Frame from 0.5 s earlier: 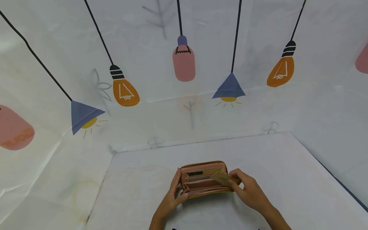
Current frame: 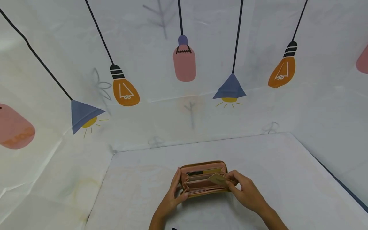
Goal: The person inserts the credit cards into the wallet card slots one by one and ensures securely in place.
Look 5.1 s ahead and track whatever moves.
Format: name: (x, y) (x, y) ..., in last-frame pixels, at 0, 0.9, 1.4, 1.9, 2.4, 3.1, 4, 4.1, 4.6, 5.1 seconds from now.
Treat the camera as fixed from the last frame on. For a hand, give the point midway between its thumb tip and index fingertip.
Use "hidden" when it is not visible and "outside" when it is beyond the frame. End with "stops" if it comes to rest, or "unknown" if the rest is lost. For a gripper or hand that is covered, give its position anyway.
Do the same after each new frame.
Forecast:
gold credit card: (219, 180) (218, 180) (214, 181) (209, 183) (209, 183) (213, 184) hidden hidden hidden hidden
right hand: (228, 184) (227, 183) (222, 185) (218, 188) (217, 187) (221, 188) (224, 193) stops

